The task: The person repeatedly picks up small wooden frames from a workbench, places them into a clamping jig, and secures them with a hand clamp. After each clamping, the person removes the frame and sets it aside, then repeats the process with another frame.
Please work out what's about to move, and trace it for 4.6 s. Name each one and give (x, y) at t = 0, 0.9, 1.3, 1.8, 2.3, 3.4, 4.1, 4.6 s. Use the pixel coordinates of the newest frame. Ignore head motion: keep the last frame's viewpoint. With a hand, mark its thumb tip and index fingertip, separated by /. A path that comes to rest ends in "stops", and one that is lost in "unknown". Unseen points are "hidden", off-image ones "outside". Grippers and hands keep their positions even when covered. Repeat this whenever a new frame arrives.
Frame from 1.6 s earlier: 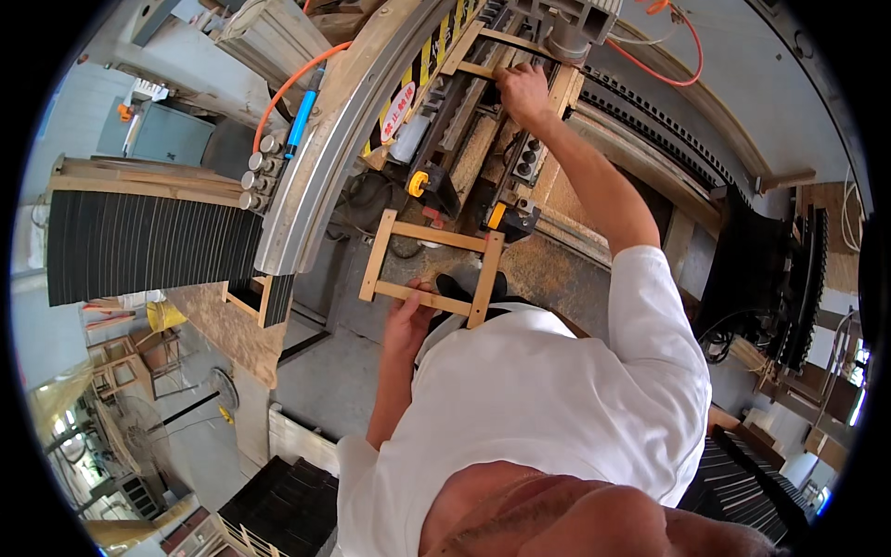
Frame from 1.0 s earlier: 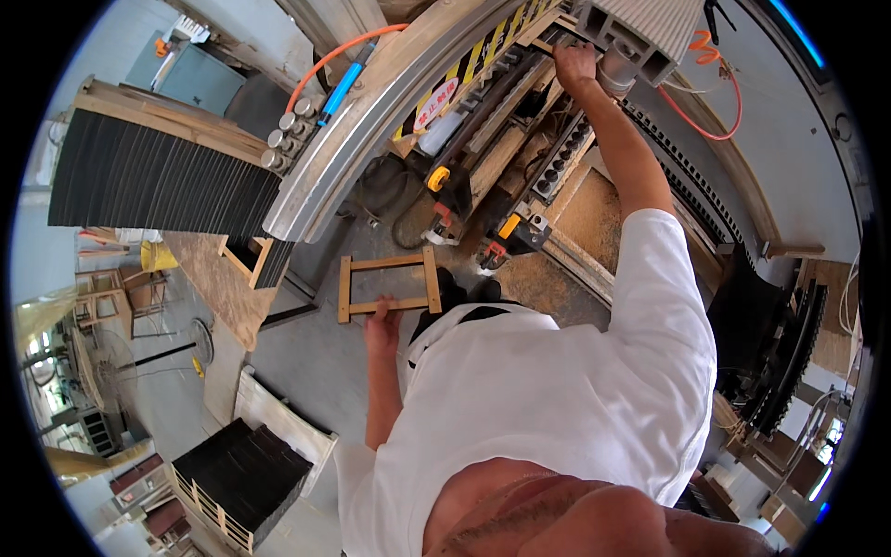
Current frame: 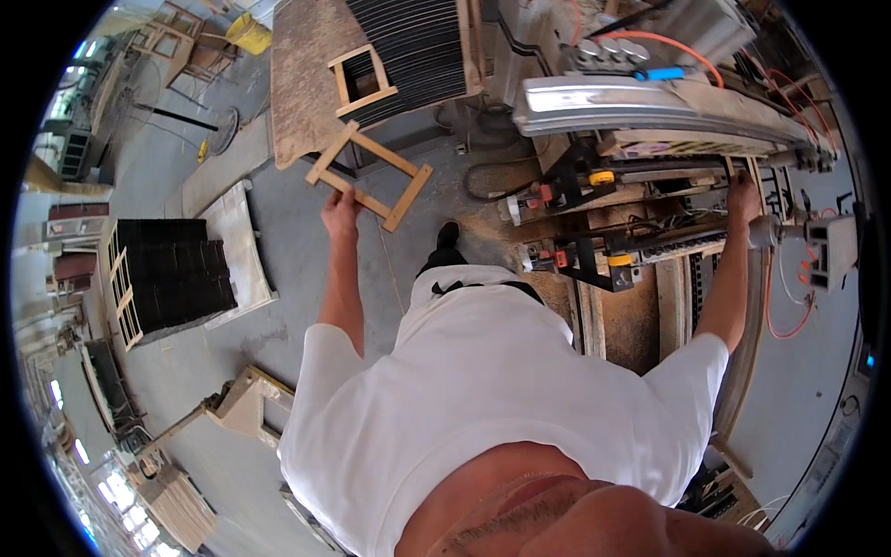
small wooden frame: (369, 175) (364, 76) stops
small wooden frame: (742, 188) hidden hidden (748, 199) (748, 199) (721, 212) (549, 234) (491, 219)
small wooden frame: hidden hidden hidden hidden outside (729, 375) (728, 202) (750, 183)
left hand: (350, 188)/(350, 186) (353, 81)/(342, 77) (383, 109)/(382, 92) (407, 127)/(407, 108) (518, 251)/(525, 243) (707, 206)/(707, 208) (498, 229)/(505, 226) (461, 219)/(464, 219)
right hand: (737, 178)/(741, 171) (501, 325)/(499, 330) (482, 272)/(486, 267) (532, 353)/(552, 348) outside (686, 392)/(695, 392) (697, 200)/(700, 187) (726, 191)/(731, 179)

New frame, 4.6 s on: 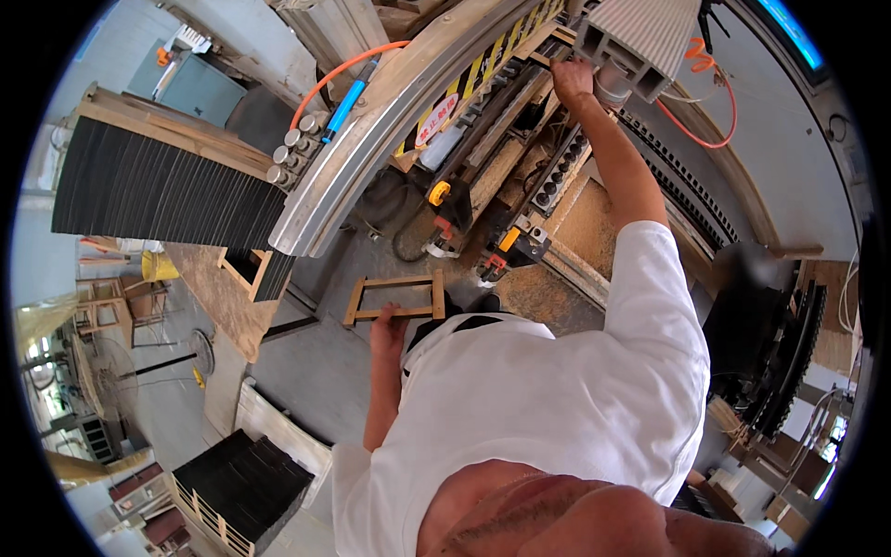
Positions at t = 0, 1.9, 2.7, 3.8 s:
small wooden frame: (395, 298) (245, 262) (241, 261) (239, 268)
small wooden frame: (564, 53) hidden hidden (576, 67)
left hand: (388, 307)/(391, 305) (246, 268)/(241, 272) (274, 274)/(260, 261) (551, 121)/(544, 114)
right hand: (562, 77)/(556, 64) (470, 334)/(468, 332) (472, 358)/(474, 355) outside

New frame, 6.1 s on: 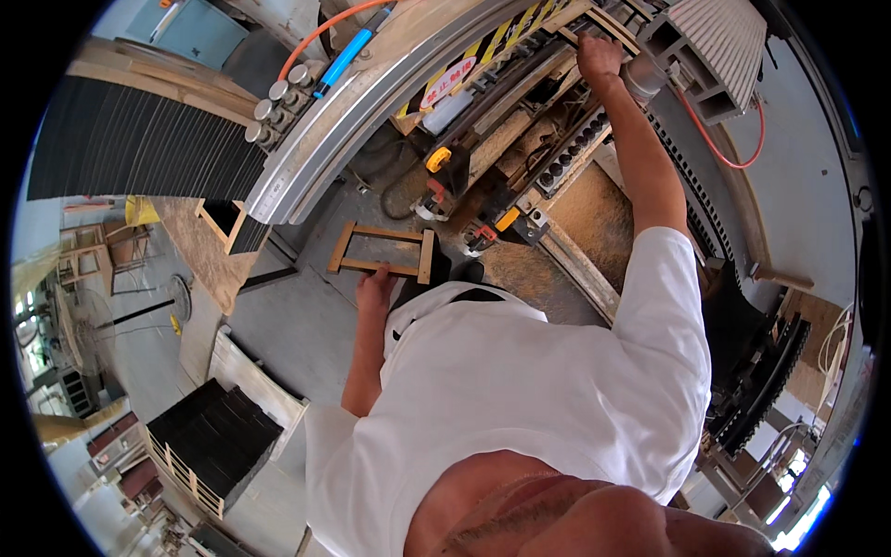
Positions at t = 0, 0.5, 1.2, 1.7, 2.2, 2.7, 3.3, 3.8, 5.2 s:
small wooden frame: (381, 252) (378, 254) (239, 260) (223, 225) (214, 218) (211, 213) (217, 217) stops
small wooden frame: (599, 35) (602, 32) (586, 52) hidden hidden hidden (607, 58) (607, 58) (448, 212)
small wooden frame: hidden hidden hidden hidden hidden hidden hidden outside (566, 95)
left hand: (384, 265)/(380, 261) (382, 270)/(380, 265) (245, 279)/(242, 273) (216, 237)/(217, 236) (209, 227)/(211, 225) (248, 218)/(234, 209) (260, 211)/(248, 202) (445, 246)/(448, 233) (422, 232)/(431, 219)
right hand: (586, 48)/(580, 41) (586, 47)/(586, 42) (536, 61)/(539, 50) (434, 250)/(437, 245) (460, 288)/(459, 291) (433, 295)/(434, 295) (486, 356)/(498, 343) outside (551, 111)/(552, 104)

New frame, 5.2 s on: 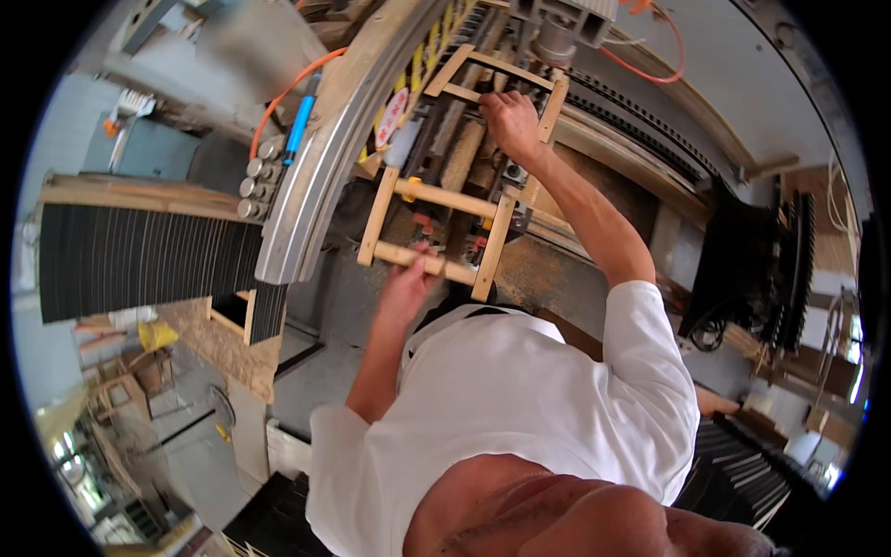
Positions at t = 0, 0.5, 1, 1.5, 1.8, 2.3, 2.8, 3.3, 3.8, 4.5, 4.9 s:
small wooden frame: (434, 231) (389, 305) (388, 311) (382, 312) (340, 322) (237, 334) (235, 305) (228, 307) (230, 315) stops
small wooden frame: (497, 91) (493, 34) (501, 21) (508, 21) (506, 22) hidden hidden hidden (517, 41) (517, 41) (500, 43)
small wooden frame: hidden hidden hidden hidden hidden hidden hidden hidden hidden (775, 509) (728, 330)
left hand: (421, 260)/(424, 247) (387, 325)/(386, 317) (386, 324)/(389, 319) (385, 320)/(381, 320) (350, 336)/(347, 335) (235, 350)/(236, 347) (235, 320)/(229, 323) (264, 312)/(252, 301) (368, 286)/(362, 271) (495, 88)/(487, 84) (490, 34)/(487, 44)
right hand: (488, 110)/(486, 103) (497, 58)/(491, 53) (498, 41)/(497, 41) (501, 39)/(497, 39) (503, 40)/(502, 37) (406, 180)/(406, 168) (429, 315)/(431, 305) (452, 322)/(456, 315) (628, 436)/(643, 431) outside/(740, 551) (695, 398)/(710, 388)

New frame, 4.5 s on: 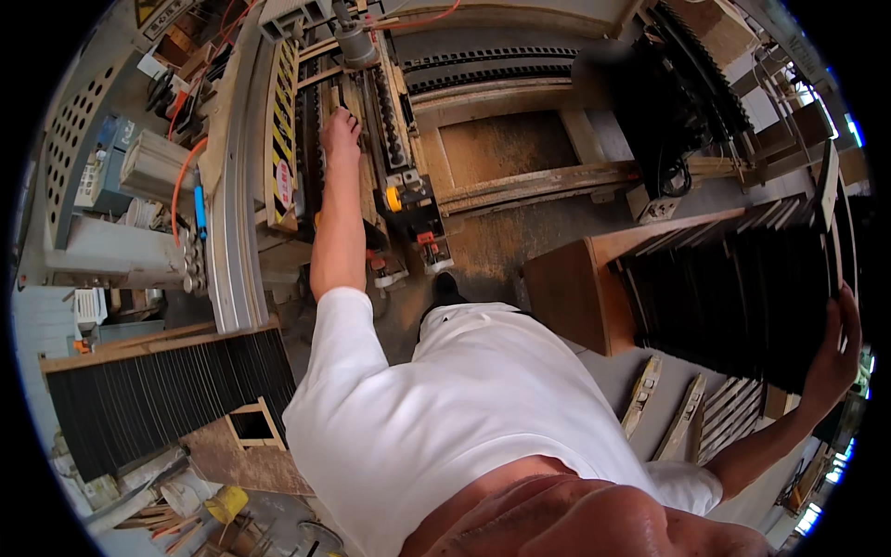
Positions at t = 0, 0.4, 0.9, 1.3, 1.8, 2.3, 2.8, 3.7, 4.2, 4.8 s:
small wooden frame: (327, 61) (330, 76) (353, 172) (359, 278) (368, 326) (378, 332) (386, 327) (323, 424) (259, 436) (246, 431)
small wooden frame: (835, 223) (615, 107) (370, 96) (328, 107) (321, 83) (314, 62) (312, 63) (325, 68) hidden hidden
left hand: (342, 108)/(337, 111) (320, 75)/(326, 85) (366, 201)/(366, 193) (381, 312)/(375, 304) (384, 340)/(379, 338) (390, 339)/(388, 339) (398, 329)/(396, 330) (336, 438)/(338, 436) (258, 450)/(264, 449) (284, 418)/(269, 418)
right hand: (834, 310)/(842, 291) (637, 171)/(634, 147) (393, 125)/(388, 118) (335, 135)/(328, 133) (333, 104)/(328, 104) (326, 78)/(321, 78) (325, 80)/(320, 80) (335, 91)/(327, 78) (355, 231)/(353, 221) (444, 313)/(441, 307)

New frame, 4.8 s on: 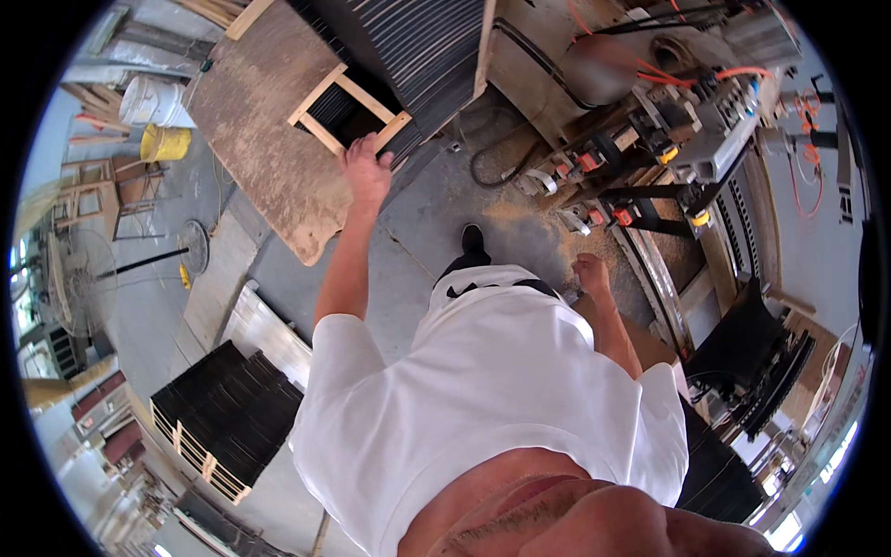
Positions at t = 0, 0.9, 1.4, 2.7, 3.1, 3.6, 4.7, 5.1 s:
small wooden frame: hidden (776, 151) (776, 151) (711, 214) (661, 210) (570, 221) (466, 201) (336, 136)
small wooden frame: hidden hidden (738, 523) (738, 127) (739, 111) (736, 89) (749, 104) hidden
left hand: (386, 153)/(374, 135) (576, 236)/(579, 219) (719, 161)/(714, 145) (638, 218)/(638, 204) (588, 223)/(584, 211) (520, 231)/(518, 227) (421, 219)/(415, 214) (306, 152)/(306, 150)
right hand: (578, 266)/(578, 260) (739, 504)/(749, 507) (714, 544)/(720, 541) (727, 139)/(727, 130) (727, 116)/(725, 106) (724, 96)/(723, 90) (737, 100)/(738, 94) (674, 167)/(675, 159)

